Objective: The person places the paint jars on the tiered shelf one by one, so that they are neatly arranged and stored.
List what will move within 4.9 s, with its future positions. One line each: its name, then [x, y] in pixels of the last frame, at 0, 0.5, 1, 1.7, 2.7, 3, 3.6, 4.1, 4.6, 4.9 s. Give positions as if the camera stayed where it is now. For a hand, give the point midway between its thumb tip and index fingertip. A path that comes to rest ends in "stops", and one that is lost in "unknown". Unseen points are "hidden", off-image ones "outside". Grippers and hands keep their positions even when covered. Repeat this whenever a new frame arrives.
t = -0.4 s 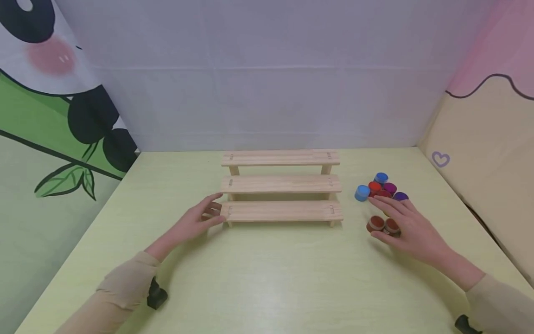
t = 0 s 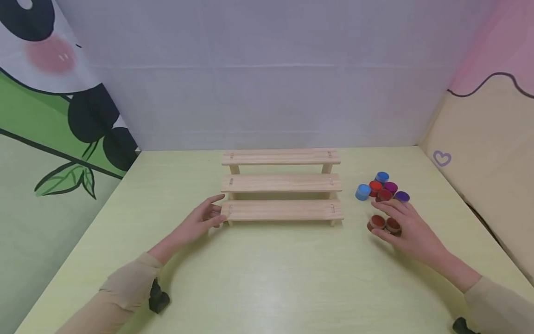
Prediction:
brown paint jar: [376, 224] [376, 224] [376, 224] [376, 222] [376, 188] [374, 181] [356, 167] [338, 158] [315, 153] [301, 152]
right hand: [365, 218] [365, 220] [365, 222] [366, 221] [368, 188] [366, 181] [349, 165] [331, 156] [307, 150] [292, 149]

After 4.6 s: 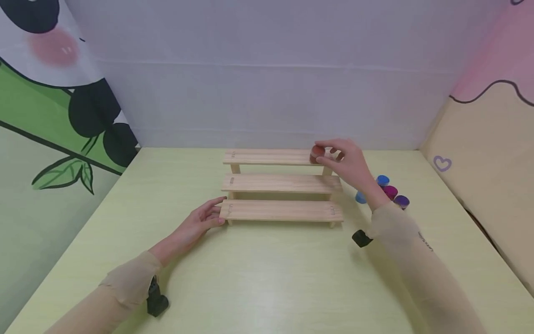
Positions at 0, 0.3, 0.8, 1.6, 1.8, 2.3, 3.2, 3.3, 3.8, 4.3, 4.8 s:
brown paint jar: [317, 154] [303, 153] [275, 148] [247, 145] [245, 146] [245, 149] stops
right hand: [309, 151] [293, 150] [266, 145] [240, 142] [238, 144] [237, 145] [238, 147] [238, 147] [239, 146] [248, 147] [263, 159]

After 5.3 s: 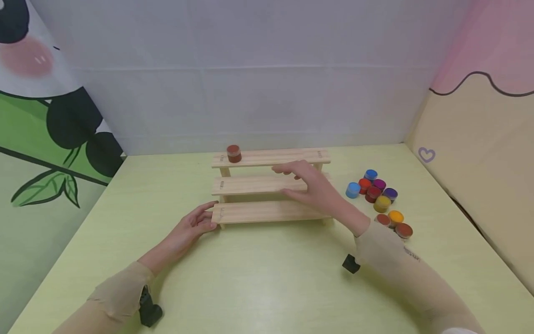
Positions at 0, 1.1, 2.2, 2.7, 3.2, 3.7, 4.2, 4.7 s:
brown paint jar: [382, 221] [382, 221] [382, 221] [382, 221] [380, 221] [376, 218] [367, 203] [355, 180]
right hand: [270, 181] [315, 203] [362, 218] [369, 222] [372, 222] [368, 219] [361, 204] [349, 180]

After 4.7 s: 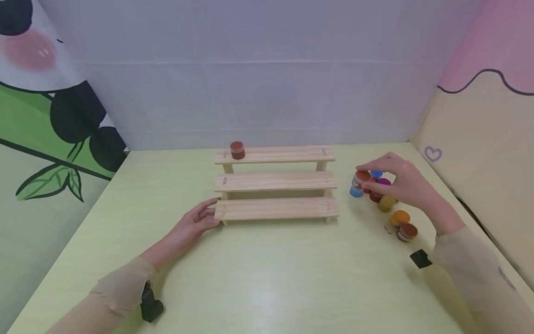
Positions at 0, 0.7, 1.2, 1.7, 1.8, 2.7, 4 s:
brown paint jar: [360, 179] [342, 158] [323, 149] [308, 148] [307, 148] [292, 139] [267, 138]
right hand: [354, 179] [335, 158] [315, 150] [301, 146] [300, 146] [284, 138] [259, 135]

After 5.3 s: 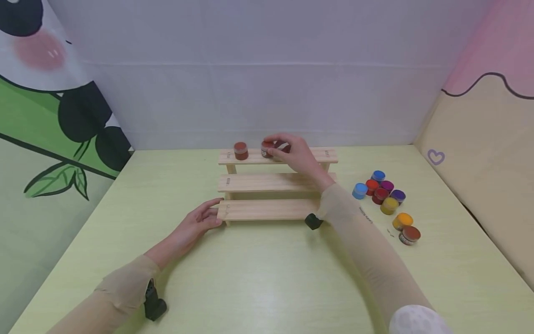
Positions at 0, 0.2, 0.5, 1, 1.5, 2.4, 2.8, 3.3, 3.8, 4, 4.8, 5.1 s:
right hand: [259, 146] [259, 146] [259, 146] [259, 147] [260, 141] [273, 140] [278, 141] [291, 155] [311, 170] [318, 174] [348, 200] [357, 208]

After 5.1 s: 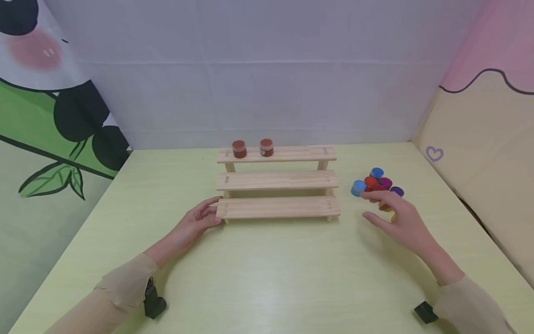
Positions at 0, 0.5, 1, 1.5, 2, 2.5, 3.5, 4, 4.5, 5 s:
brown paint jar: [411, 231] [411, 231] [411, 231] [411, 231] [411, 231] [408, 231] [407, 231] [402, 225] [394, 221] [380, 208]
orange paint jar: [402, 218] [402, 218] [402, 218] [402, 218] [404, 218] [407, 216] [416, 213] [415, 215] [415, 215] hidden
right hand: [356, 206] [370, 213] [382, 216] [390, 223] [394, 226] [398, 226] [396, 229] [390, 223] [384, 219] [371, 208]

